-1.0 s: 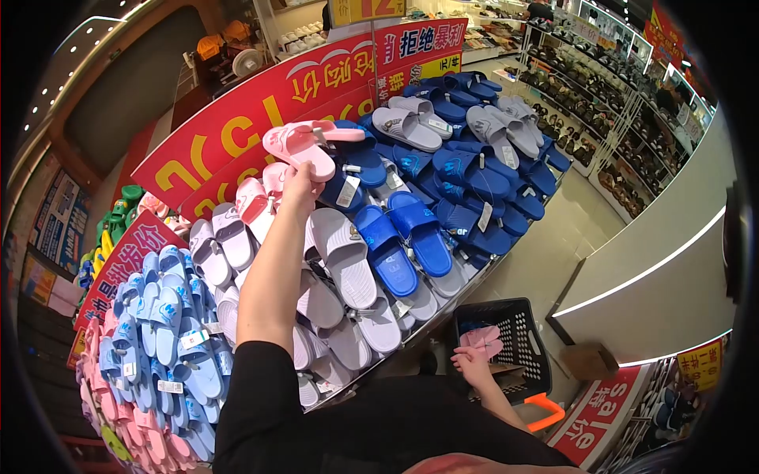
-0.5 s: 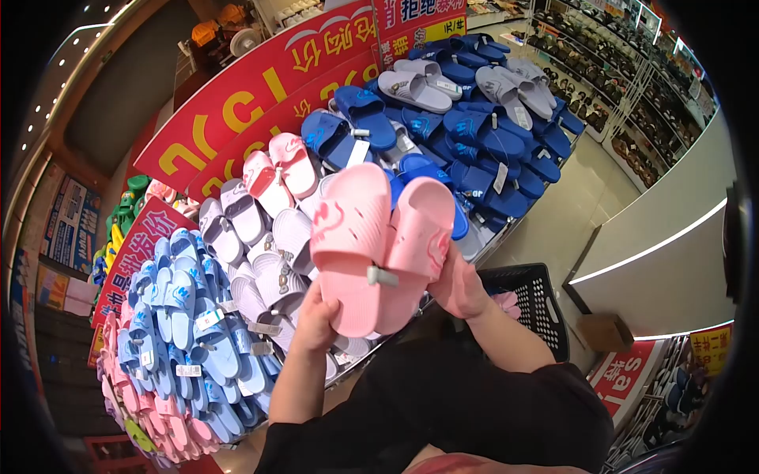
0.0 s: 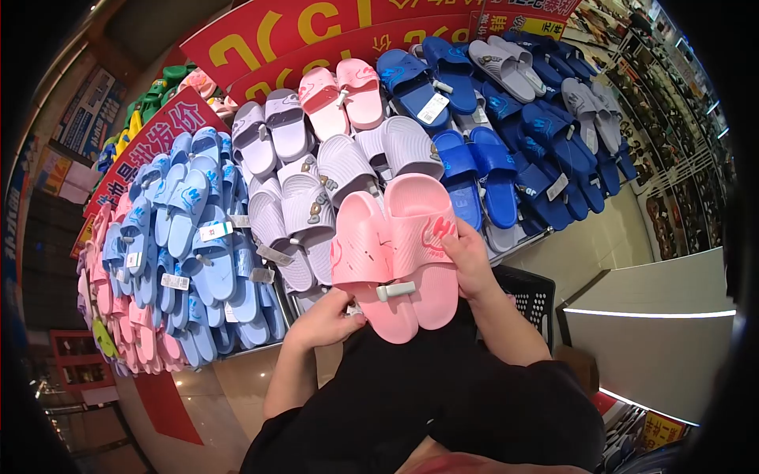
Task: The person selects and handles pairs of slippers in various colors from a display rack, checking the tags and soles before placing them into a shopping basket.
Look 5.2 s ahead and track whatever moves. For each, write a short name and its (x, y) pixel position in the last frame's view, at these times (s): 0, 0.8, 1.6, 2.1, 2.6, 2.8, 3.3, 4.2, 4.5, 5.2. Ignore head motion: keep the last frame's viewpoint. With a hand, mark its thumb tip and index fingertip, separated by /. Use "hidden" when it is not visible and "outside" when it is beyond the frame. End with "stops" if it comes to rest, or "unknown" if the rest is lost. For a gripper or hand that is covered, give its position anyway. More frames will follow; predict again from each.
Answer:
pair of pink slippers: (395, 255) (358, 248) (309, 224) (329, 206) (342, 207) (334, 206) (340, 211) (348, 222) (408, 234) (566, 308)
left hand: (370, 317)/(367, 299) (320, 253)/(355, 221) (258, 250)/(290, 193) (267, 235)/(299, 182) (283, 226)/(312, 186) (273, 227)/(305, 187) (266, 236)/(304, 194) (264, 247)/(305, 203) (319, 257)/(358, 212) (501, 328)/(513, 306)
right hand: (444, 238)/(432, 217) (415, 209)/(400, 190) (368, 310)/(361, 275) (363, 271)/(388, 219) (379, 266)/(381, 243) (393, 289)/(385, 285) (405, 287)/(388, 275) (417, 299)/(405, 288) (456, 308)/(455, 285) (543, 317)/(535, 307)

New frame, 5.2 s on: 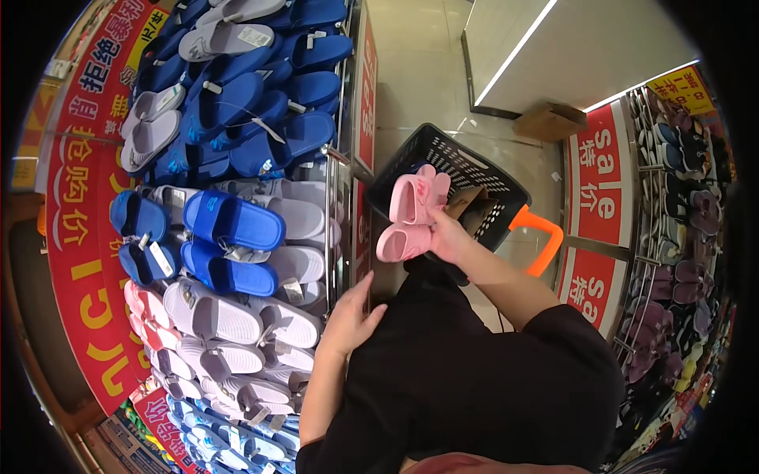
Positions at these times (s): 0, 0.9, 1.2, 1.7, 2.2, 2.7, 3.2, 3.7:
pair of pink slippers: (407, 219) (400, 192) (386, 222) (386, 222) (386, 222) (386, 222) (386, 222) hidden
pair of pink slippers: (149, 315) (149, 315) (149, 315) (148, 316) (127, 329) (212, 352) (230, 367) (227, 378)
left hand: (384, 308)/(371, 274) (319, 316)/(303, 297) (184, 348)/(179, 341) (150, 316)/(152, 322) (128, 342)/(132, 338) (235, 386)/(210, 371) (219, 409)/(216, 368) (220, 427)/(214, 389)
right hand: (428, 208)/(414, 207) (426, 196)/(426, 190) (411, 230)/(409, 225) (384, 251)/(380, 244) (365, 275)/(360, 269) (264, 397)/(226, 357) (229, 379)/(220, 360) (211, 355)/(216, 354)

